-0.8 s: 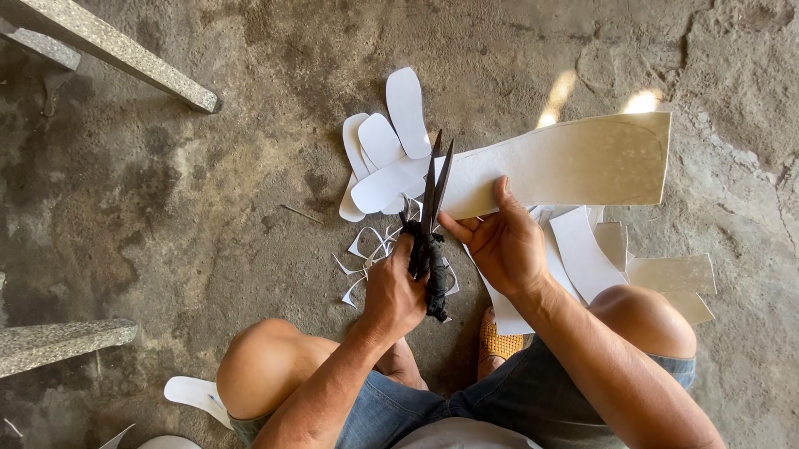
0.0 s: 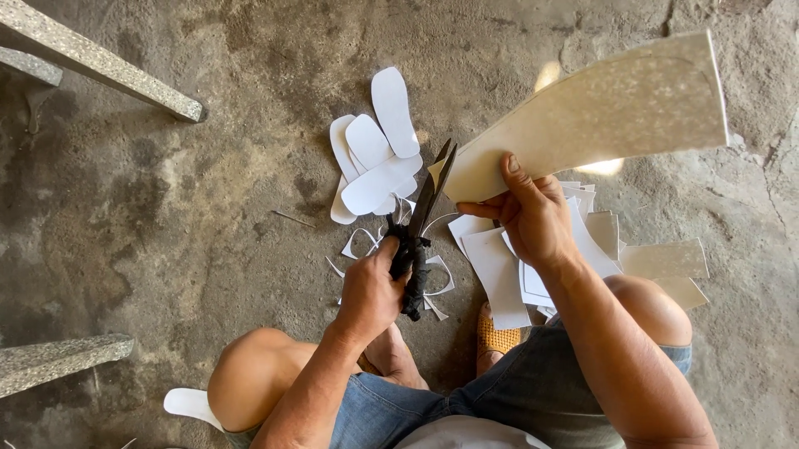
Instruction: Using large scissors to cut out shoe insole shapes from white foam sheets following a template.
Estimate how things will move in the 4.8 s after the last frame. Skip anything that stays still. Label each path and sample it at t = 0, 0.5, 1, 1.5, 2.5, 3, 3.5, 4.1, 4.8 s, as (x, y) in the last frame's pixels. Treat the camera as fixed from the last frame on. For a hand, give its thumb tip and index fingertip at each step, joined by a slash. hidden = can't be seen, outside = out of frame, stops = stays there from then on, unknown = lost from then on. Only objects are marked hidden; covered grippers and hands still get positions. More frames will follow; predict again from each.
curved white foam sheet with traced insole outline: (587, 116) (575, 111) (564, 99) (531, 107) (526, 131) (501, 144) (505, 140) (482, 155) (464, 165)
right hand: (511, 160)/(493, 150) (502, 167)/(486, 160) (532, 150)/(497, 145) (512, 163)/(483, 163) (532, 145)/(495, 143) (512, 160)/(480, 163) (511, 168)/(486, 160) (488, 186)/(466, 180) (472, 187)/(448, 185)

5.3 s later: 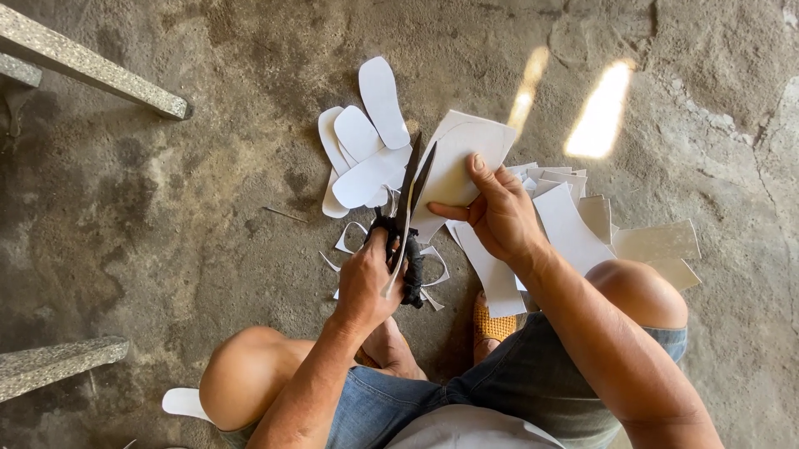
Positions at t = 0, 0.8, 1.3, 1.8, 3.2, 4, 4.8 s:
large black-handled scissors: (404, 221) (407, 225) (401, 222) (400, 221) (409, 231) (410, 236) (413, 242)
curved white foam sheet with traced insole outline: (453, 170) (455, 180) (446, 191) (442, 200) (476, 216) (480, 223) (483, 227)
right hand: (475, 157)/(460, 153) (476, 157)/(466, 162) (460, 167)/(447, 172) (449, 177)/(437, 181) (469, 200)/(468, 207) (464, 198)/(457, 201) (466, 211)/(469, 221)

